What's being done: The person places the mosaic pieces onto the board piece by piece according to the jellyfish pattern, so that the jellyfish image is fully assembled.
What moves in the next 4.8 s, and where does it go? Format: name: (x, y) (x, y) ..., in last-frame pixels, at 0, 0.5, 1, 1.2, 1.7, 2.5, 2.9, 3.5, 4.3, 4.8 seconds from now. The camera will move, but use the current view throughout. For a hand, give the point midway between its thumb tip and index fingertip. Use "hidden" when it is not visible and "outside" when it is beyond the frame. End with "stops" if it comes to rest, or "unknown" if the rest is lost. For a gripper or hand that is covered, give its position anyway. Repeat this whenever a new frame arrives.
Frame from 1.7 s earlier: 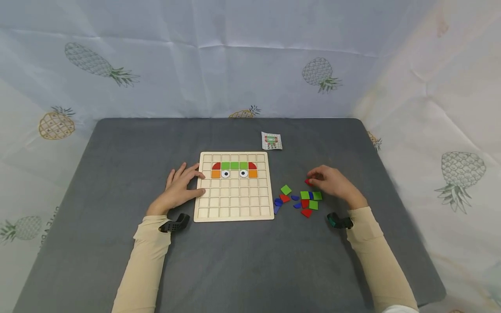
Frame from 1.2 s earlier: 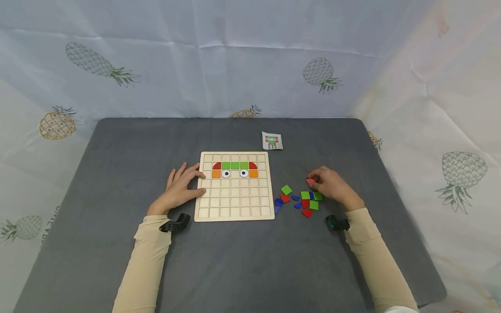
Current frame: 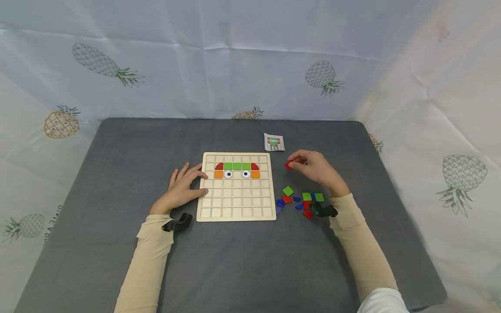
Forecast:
red quarter-circle tile: (289, 165) (273, 166) (258, 177) (257, 181) stops
right hand: (290, 164) (275, 166) (262, 177) (260, 180) (259, 182) (258, 183) (259, 180) (279, 176) (288, 190) (289, 193)

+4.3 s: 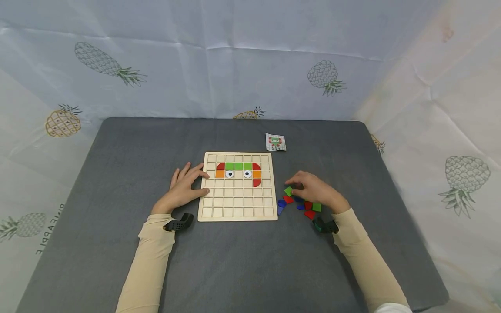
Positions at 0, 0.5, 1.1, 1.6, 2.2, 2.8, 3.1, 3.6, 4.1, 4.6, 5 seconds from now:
green square tile: (289, 191) (290, 190) (287, 181) (275, 167) (261, 157) (252, 164) (250, 169) (248, 178) (248, 183) stops
right hand: (289, 190) (290, 193) (287, 183) (276, 171) (263, 159) (255, 164) (253, 170) (249, 178) stops

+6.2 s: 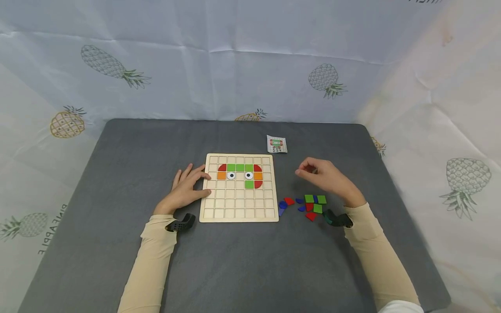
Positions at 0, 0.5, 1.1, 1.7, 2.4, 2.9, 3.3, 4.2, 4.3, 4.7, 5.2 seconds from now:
green square tile: (309, 198) (309, 198) (309, 198) (309, 198) (310, 191) (293, 170) (276, 159) (242, 167) (241, 169) (238, 177) (239, 182)
right hand: (298, 175) (309, 182) (312, 193) (310, 201) (310, 194) (296, 175) (278, 162) (244, 167) (242, 169) (238, 175) (236, 181)

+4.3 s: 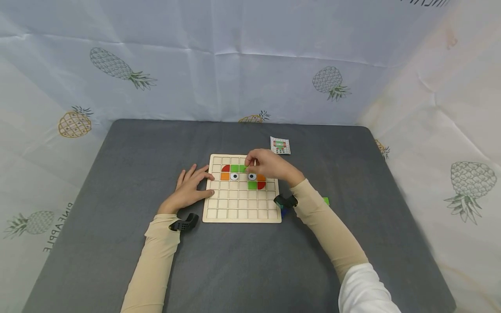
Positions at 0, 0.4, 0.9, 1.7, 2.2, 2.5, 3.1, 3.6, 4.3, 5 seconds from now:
green square tile: (244, 170) (242, 178) (243, 183) stops
right hand: (246, 170) (241, 176) (240, 182) (240, 184) (244, 180) (247, 181) (245, 184) (254, 178) (295, 174) (322, 184)

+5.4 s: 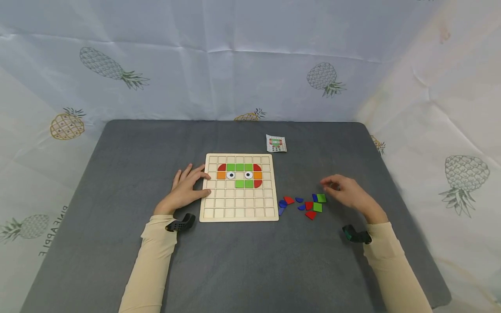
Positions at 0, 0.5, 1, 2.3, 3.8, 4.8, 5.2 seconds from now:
green square tile: (321, 198) (321, 198) (321, 198) (315, 172) (240, 163) (229, 180) (229, 183)
right hand: (325, 188) (326, 196) (324, 199) (319, 175) (241, 161) (228, 179) (227, 182)

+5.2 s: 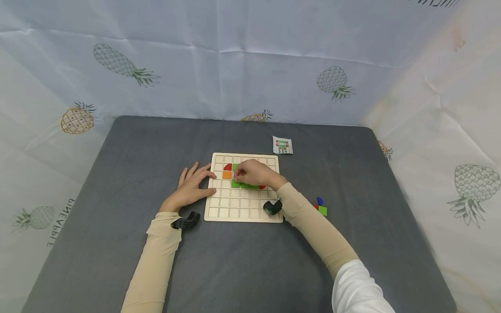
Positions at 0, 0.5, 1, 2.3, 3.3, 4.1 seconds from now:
right hand: (233, 181) (234, 183) (240, 182) (254, 184) (293, 200) (293, 206)

